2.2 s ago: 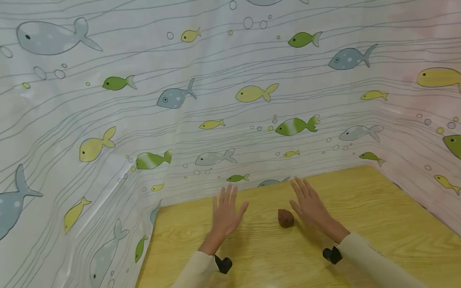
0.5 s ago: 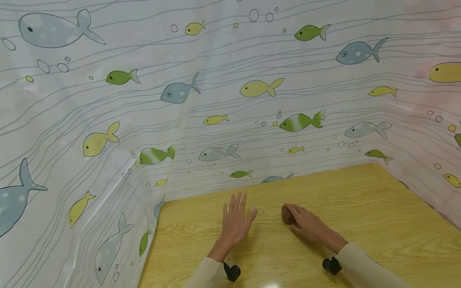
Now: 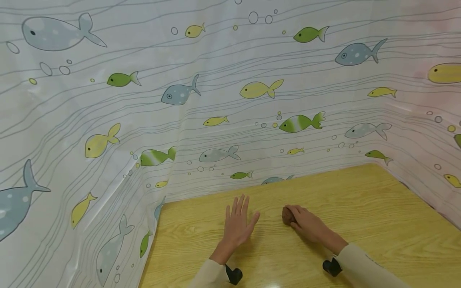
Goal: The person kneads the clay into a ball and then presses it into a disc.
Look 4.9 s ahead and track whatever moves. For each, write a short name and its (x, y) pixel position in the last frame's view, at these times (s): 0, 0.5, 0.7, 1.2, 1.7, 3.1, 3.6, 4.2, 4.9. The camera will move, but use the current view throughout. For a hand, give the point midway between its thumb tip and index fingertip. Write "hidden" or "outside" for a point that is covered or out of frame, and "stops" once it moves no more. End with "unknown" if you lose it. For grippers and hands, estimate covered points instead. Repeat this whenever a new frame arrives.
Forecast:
brown clay lump: (289, 214) (288, 214) (288, 207) (287, 204) (284, 203) (263, 204) (259, 207) (260, 207) (265, 211)
left hand: (249, 206) (249, 208) (250, 207) (252, 203) (247, 196) (242, 183) (240, 183) (241, 183) (245, 186)
right hand: (285, 216) (284, 214) (285, 209) (284, 205) (279, 204) (259, 205) (254, 208) (255, 208) (261, 194)

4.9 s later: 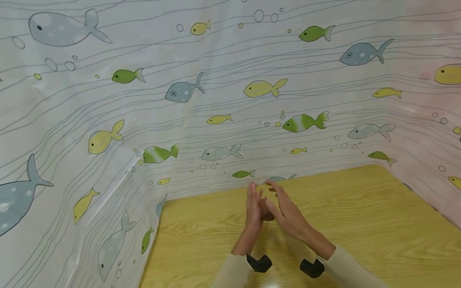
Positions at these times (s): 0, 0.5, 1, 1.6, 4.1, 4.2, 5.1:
brown clay lump: (267, 210) (272, 217) (276, 218) (280, 216) (277, 224) (276, 225) (273, 228)
left hand: (248, 185) (259, 186) (266, 188) (269, 189) (251, 189) unknown
right hand: (264, 193) (265, 188) (267, 185) (275, 181) (270, 202) (269, 202) (265, 208)

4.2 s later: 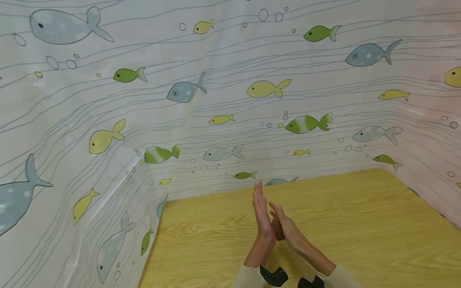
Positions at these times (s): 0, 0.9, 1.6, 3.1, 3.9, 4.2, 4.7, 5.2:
right hand: (271, 205) (267, 210) (268, 212) (266, 200) (268, 196) (270, 194) (274, 191) (276, 193)

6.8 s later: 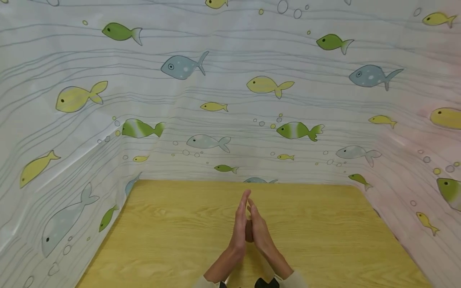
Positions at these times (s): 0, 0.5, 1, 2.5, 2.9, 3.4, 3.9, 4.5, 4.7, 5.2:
brown clay lump: (249, 231) (246, 227) (244, 225) (237, 221) (237, 221) (239, 215) hidden hidden hidden hidden
right hand: (247, 204) (245, 203) (244, 204) (237, 207) (236, 205) (236, 199) (236, 195) (236, 191) (237, 189) (241, 186)

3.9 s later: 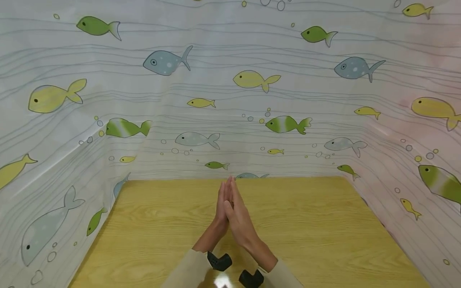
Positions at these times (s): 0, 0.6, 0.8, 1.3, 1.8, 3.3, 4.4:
right hand: (225, 192) (225, 188) (226, 186) (231, 183) (236, 180) (238, 191) (230, 201)

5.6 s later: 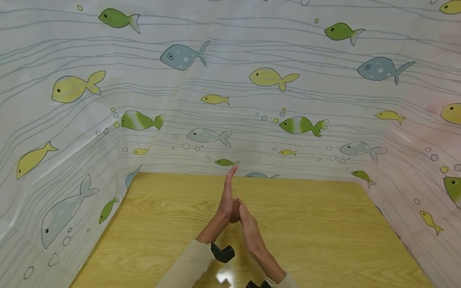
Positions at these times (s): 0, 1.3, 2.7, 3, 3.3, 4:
brown clay lump: (235, 211) (233, 208) hidden hidden hidden (246, 207)
left hand: (228, 172) (230, 179) (244, 186) (245, 187) (243, 188) (240, 187)
right hand: (236, 203) (230, 199) (243, 190) (245, 189) (246, 186) (247, 180)

